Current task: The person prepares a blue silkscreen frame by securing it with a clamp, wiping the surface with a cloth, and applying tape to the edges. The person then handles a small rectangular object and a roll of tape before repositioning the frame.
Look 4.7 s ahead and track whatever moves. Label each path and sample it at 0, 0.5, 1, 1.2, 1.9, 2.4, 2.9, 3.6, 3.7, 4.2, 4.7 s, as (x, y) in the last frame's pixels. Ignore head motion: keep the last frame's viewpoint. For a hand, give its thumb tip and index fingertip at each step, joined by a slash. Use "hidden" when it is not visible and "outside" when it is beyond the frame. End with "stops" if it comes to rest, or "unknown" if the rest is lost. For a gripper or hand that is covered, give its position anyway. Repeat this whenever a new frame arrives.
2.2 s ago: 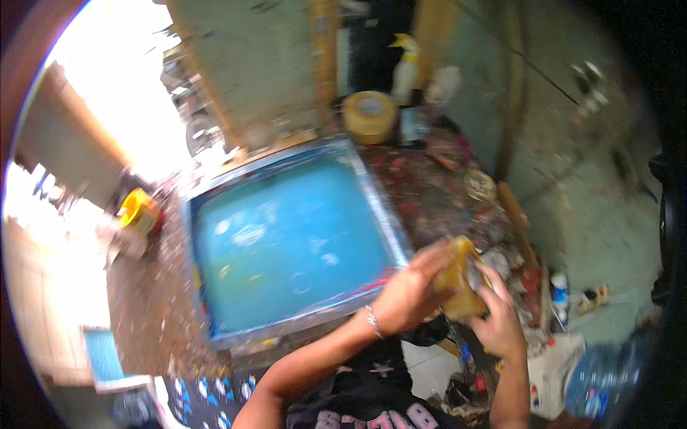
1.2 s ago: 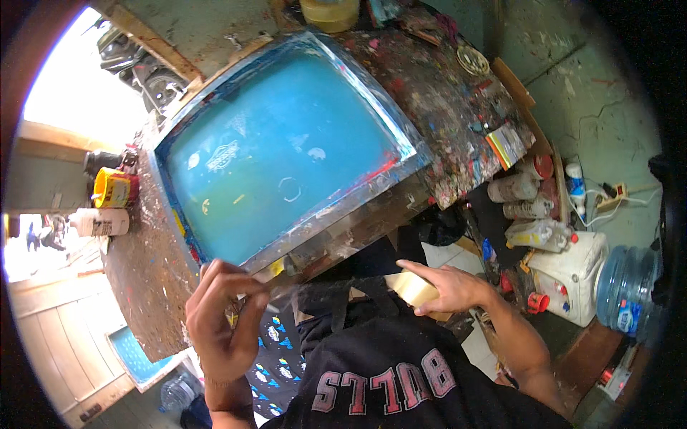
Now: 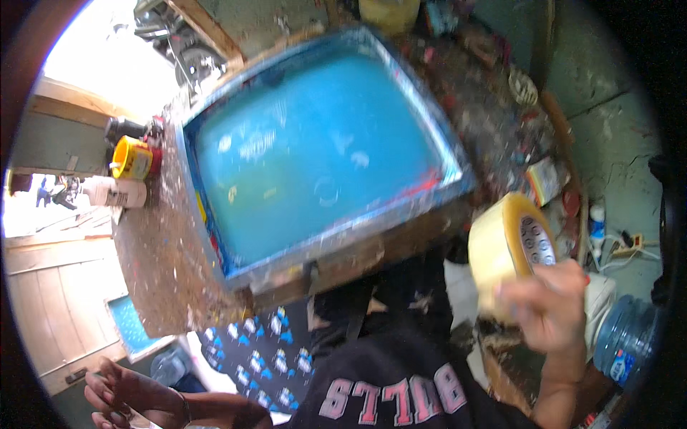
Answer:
roll of clear yellowish packing tape: (513, 253) (554, 159) (559, 152) (559, 153) (550, 149) stops
strip of clear tape: (145, 418) (129, 359) (143, 412) (144, 415) (146, 410) (133, 400) outside outside (193, 424) (236, 388) (233, 373)
left hand: (104, 423)/(109, 420) (128, 292)/(119, 287) (105, 406)/(105, 400) (106, 408)/(103, 398) (120, 405)/(111, 393) (118, 392)/(113, 385) (124, 426)/(111, 414) outside/(125, 428) (124, 419)/(136, 420) (154, 406)/(145, 397) (162, 419)/(155, 402)
right hand: (502, 310)/(506, 295) (541, 151)/(544, 142) (532, 137)/(538, 126) (533, 141)/(540, 121) (549, 142)/(570, 124) (447, 196)/(466, 152) outside outside outside (362, 363)/(353, 346) (354, 338)/(330, 311)

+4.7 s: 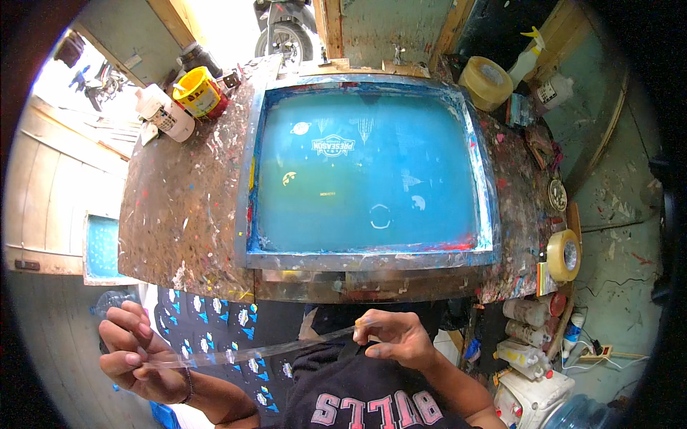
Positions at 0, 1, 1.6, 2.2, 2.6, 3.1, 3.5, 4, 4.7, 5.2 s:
strip of clear tape: (252, 353) (275, 348) (313, 239) (355, 203) (350, 199) (351, 207) (353, 210) (353, 212) (353, 201) (353, 201)
left hand: (147, 382)/(139, 355) (249, 389)/(198, 369) (248, 169)/(254, 161) (353, 158)/(355, 140) (355, 163)/(351, 139) (358, 187)/(331, 130) (359, 234)/(342, 170) (358, 247)/(354, 183) (358, 162)/(325, 115) (357, 207)/(343, 152)
right hand: (369, 355)/(358, 322) (344, 312)/(342, 304) (343, 304)/(335, 298) (367, 284)/(354, 273) (371, 283)/(356, 271) (372, 278)/(355, 269) (380, 262)/(356, 260) (360, 297)/(341, 294) (423, 291)/(408, 287) (443, 288)/(429, 286)

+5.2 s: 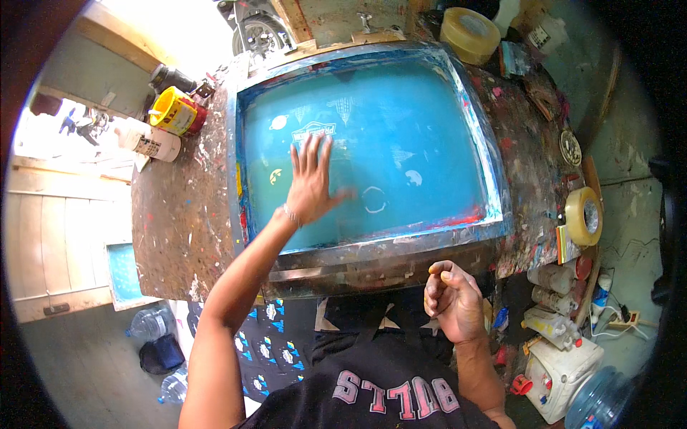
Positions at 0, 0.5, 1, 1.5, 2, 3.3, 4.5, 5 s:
small metal screw clamp: (205, 89) (205, 89) (205, 89) (205, 89) (205, 89) (231, 33) (335, 53) (342, 59)
left hand: (353, 191)/(326, 138) (349, 265)/(350, 240) (351, 263)/(357, 236) (348, 261)/(359, 233) (254, 222)/(230, 202) (250, 230)/(221, 206) (342, 62)/(330, 62) (336, 65)/(322, 58)
right hand: (449, 271)/(434, 269) (487, 263)/(476, 262) (574, 223)/(575, 220) (547, 231)/(550, 225) (505, 211)/(507, 207) (227, 28)/(227, 31) (330, 50)/(347, 45) (331, 54)/(349, 51)

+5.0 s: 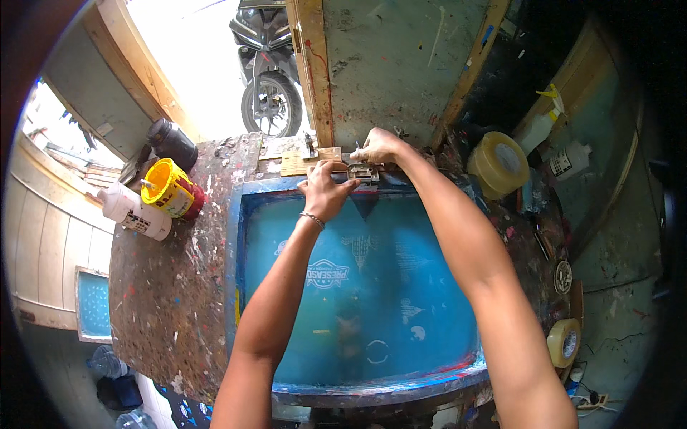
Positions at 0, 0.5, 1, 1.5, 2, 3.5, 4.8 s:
small metal screw clamp: (364, 176) (377, 159) (373, 156) (370, 155) (375, 155) (371, 159) (389, 162)
left hand: (357, 183)/(342, 168) (388, 172)/(363, 146) (386, 170)/(369, 154) (385, 172)/(366, 153) (387, 170)/(367, 156) (391, 177)/(368, 162) (229, 378)/(212, 366)
right hand: (351, 162)/(370, 159) (353, 145)/(354, 147) (352, 147)/(355, 145) (349, 152)/(358, 150) (349, 146)/(361, 156) (354, 162)/(371, 154) (371, 148)/(385, 142)

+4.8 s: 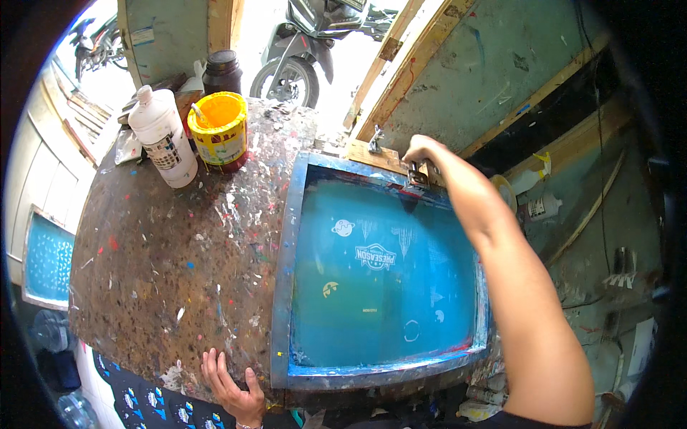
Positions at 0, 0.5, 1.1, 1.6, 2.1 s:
left hand: (248, 368)/(221, 353) (241, 370)/(216, 357) (238, 378)/(211, 366) (236, 378)/(210, 364) (246, 368)/(216, 357)
right hand: (405, 160)/(415, 158) (410, 159)/(408, 164) (408, 161)/(418, 171) (403, 159)/(419, 173) (402, 161)/(425, 169)

